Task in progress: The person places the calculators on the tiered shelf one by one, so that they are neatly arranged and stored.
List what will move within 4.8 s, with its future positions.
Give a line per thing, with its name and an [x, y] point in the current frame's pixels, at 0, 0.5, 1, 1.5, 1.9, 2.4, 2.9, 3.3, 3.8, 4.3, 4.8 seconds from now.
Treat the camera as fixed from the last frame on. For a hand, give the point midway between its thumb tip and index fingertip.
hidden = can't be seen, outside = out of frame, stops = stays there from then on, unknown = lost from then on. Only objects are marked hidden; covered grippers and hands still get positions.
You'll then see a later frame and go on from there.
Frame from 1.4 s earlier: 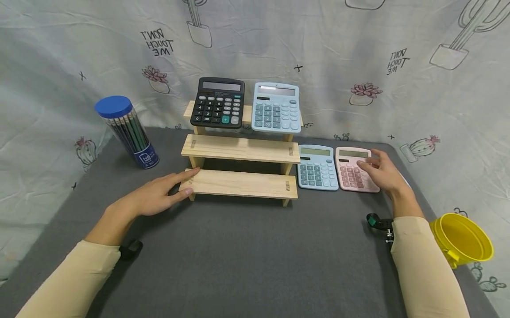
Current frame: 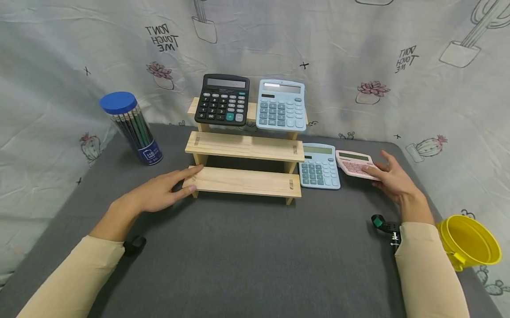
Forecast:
pink calculator: [358, 165] [357, 164] [357, 165] [361, 162] [364, 154] [357, 152] [334, 167] [308, 174] [290, 170] [279, 167] [278, 161]
right hand: [373, 158] [371, 159] [374, 161] [379, 158] [381, 154] [376, 150] [352, 162] [325, 168] [305, 165] [294, 163] [292, 157]

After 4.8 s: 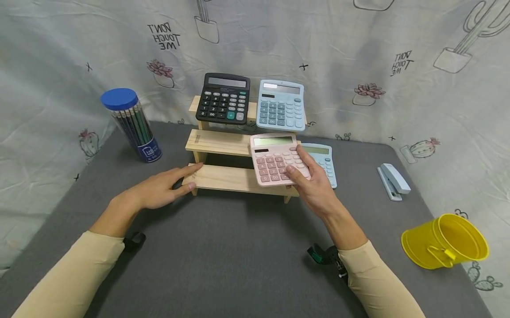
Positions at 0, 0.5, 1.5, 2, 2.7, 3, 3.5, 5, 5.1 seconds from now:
pink calculator: [278, 160] [276, 155] [269, 153] [255, 147] [226, 142] [223, 139] stops
right hand: [291, 156] [291, 151] [272, 157] [257, 151] [230, 144] [224, 140] [220, 138] [249, 166] [255, 170]

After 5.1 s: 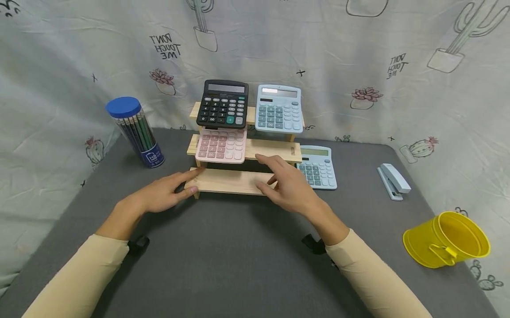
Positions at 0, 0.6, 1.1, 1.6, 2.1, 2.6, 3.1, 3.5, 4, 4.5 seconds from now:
right hand: [254, 171] [302, 173] [320, 154] [327, 148] [330, 152] [322, 154] [314, 157] [304, 166] [308, 175] [317, 174]

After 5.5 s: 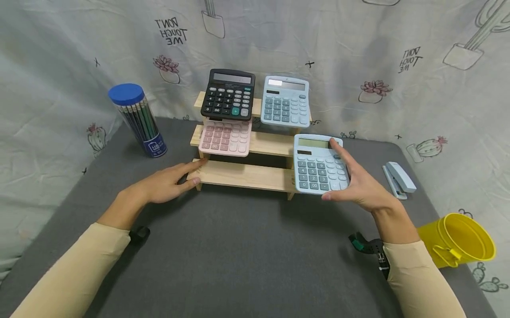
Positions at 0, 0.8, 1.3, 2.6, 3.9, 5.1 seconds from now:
light blue calculator: [320, 164] [281, 152] [279, 148] [276, 138] stops
right hand: [327, 168] [296, 156] [290, 156] [280, 151] [283, 153] [284, 156]

